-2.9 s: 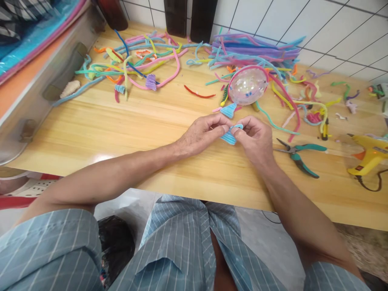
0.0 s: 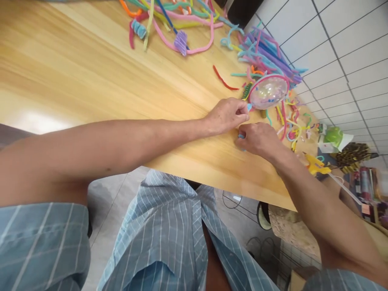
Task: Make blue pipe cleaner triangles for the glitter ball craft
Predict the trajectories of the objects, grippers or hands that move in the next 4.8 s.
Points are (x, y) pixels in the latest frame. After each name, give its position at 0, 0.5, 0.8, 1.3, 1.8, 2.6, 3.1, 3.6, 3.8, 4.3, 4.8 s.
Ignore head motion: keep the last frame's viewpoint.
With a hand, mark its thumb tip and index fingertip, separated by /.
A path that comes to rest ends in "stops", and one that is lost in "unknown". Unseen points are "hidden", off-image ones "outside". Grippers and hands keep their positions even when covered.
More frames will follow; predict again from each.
light blue pipe cleaner triangle: (242, 141) (259, 143) (254, 146) (252, 148) (252, 150) (254, 150) (254, 146) (256, 146) (256, 147) (257, 147) (255, 142)
left hand: (244, 118)/(243, 122) (252, 133)/(250, 135) (254, 138)/(252, 138) (250, 144)/(247, 142) (252, 146)/(247, 146) (252, 147)/(247, 145) (255, 143)/(248, 140) (259, 144)/(247, 142) (257, 144)/(247, 143) (261, 144)/(248, 142) (262, 139)/(247, 138)
right hand: (238, 140)/(242, 140) (257, 135)/(259, 136) (254, 140)/(252, 140) (251, 142)/(251, 141) (248, 146)/(251, 144) (249, 145)/(252, 144) (251, 139)/(254, 140) (252, 138)/(258, 138) (251, 138)/(257, 138) (251, 137)/(258, 138) (255, 134)/(254, 137)

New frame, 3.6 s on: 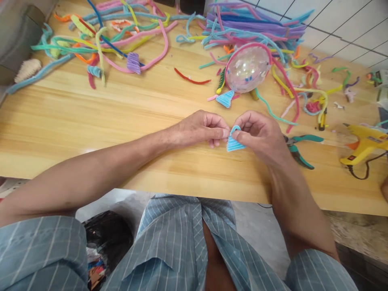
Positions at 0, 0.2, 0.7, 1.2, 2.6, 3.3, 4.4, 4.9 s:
light blue pipe cleaner triangle: (235, 141) (235, 142) (235, 143) (233, 137) (240, 123) (219, 117) (217, 114) (218, 117)
teal-handled pliers: (296, 145) (296, 145) (296, 145) (296, 145) (296, 145) (294, 143) (255, 131) (253, 134)
left hand: (236, 138)/(227, 138) (235, 138)/(228, 139) (239, 137)/(227, 138) (238, 132)/(225, 133) (244, 133)/(238, 128) (232, 125)/(228, 121) (234, 119)/(223, 119) (237, 123)/(223, 123)
right hand: (222, 134)/(235, 131) (221, 135)/(235, 131) (223, 133)/(235, 131) (225, 129)/(234, 130) (243, 120)/(245, 123) (288, 150)/(294, 134) (253, 136)/(248, 137) (250, 139)/(247, 139)

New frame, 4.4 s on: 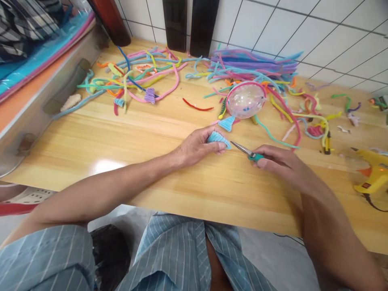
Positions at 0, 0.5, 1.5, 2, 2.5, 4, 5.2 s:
light blue pipe cleaner triangle: (218, 139) (219, 142) (218, 141) (218, 141) (218, 140) (227, 158) (226, 156)
teal-handled pliers: (255, 156) (253, 158) (253, 158) (254, 158) (256, 156) (271, 155) (271, 155)
left hand: (233, 146)/(224, 144) (235, 149)/(224, 147) (232, 148)/(222, 148) (234, 149)/(223, 149) (232, 148)/(223, 146) (238, 152)/(225, 152) (234, 150)/(220, 150)
right hand: (253, 160)/(249, 159) (250, 163)/(248, 162) (250, 161)/(248, 161) (250, 163)/(250, 162) (252, 161)/(252, 159) (233, 145)/(237, 150) (227, 149)/(231, 155)

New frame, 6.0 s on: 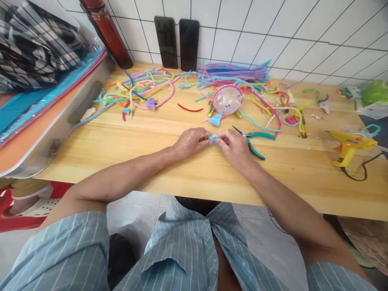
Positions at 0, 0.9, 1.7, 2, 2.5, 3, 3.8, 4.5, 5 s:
teal-handled pliers: (251, 141) (251, 141) (251, 141) (251, 141) (251, 141) (251, 141) (269, 148) (295, 150) (295, 150)
left hand: (212, 141)/(211, 141) (218, 139)/(213, 145) (219, 133)/(210, 138) (219, 132)/(210, 140) (221, 138)/(209, 143) (218, 132)/(210, 140) (212, 149)/(214, 137) (210, 145)/(209, 143) (210, 135)/(212, 134)
right hand: (215, 137)/(217, 142) (215, 133)/(221, 141) (210, 141)/(215, 147) (211, 139)/(216, 145) (214, 136)/(219, 141) (217, 136)/(219, 141) (269, 155)/(267, 143) (232, 143)/(231, 131) (218, 136)/(221, 136)

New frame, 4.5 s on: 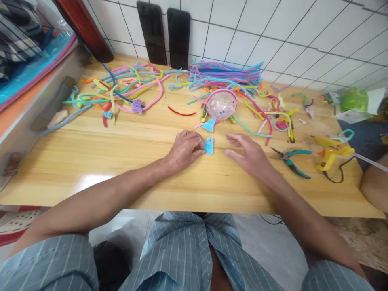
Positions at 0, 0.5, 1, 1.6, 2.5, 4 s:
light blue pipe cleaner triangle: (209, 146) (211, 146) (212, 148) (211, 149) (213, 143) (214, 139)
left hand: (203, 151)/(202, 149) (204, 142)/(205, 141) (211, 149)/(210, 152) (211, 150)/(209, 154) (212, 146)/(212, 149) (212, 141)/(211, 141)
right hand: (226, 150)/(225, 138) (212, 143)/(214, 143) (210, 144)/(212, 147) (209, 145)/(212, 147) (211, 144)/(213, 141) (208, 144)/(214, 147)

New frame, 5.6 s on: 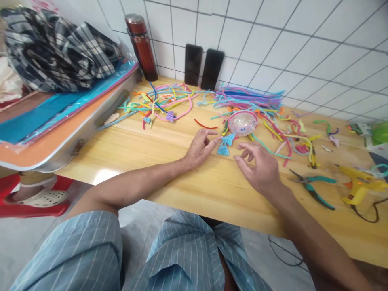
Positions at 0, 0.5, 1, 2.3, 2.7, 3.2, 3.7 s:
long light blue pipe cleaner: hidden hidden hidden (247, 89) (274, 143) (271, 153) (267, 156)
left hand: (218, 140)/(217, 135) (219, 140)/(214, 139) (213, 136)/(214, 134) (223, 110)/(214, 115) (236, 154)/(230, 156) (246, 178)/(232, 187) (236, 177)/(232, 181)

